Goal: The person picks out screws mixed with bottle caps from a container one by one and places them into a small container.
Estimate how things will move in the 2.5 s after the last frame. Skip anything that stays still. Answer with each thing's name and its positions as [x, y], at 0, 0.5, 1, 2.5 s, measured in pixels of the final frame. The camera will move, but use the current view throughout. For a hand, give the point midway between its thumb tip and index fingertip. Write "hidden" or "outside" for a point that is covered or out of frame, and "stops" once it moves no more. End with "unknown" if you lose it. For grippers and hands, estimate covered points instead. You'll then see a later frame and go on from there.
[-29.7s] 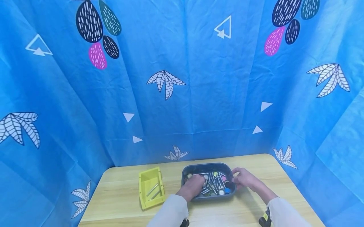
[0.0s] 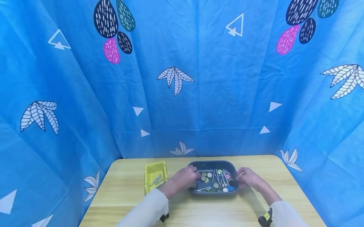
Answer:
long silver screw: [198, 176] [188, 176] [175, 175] [163, 180]
left hand: [196, 181] [184, 177] [173, 175] [159, 180]

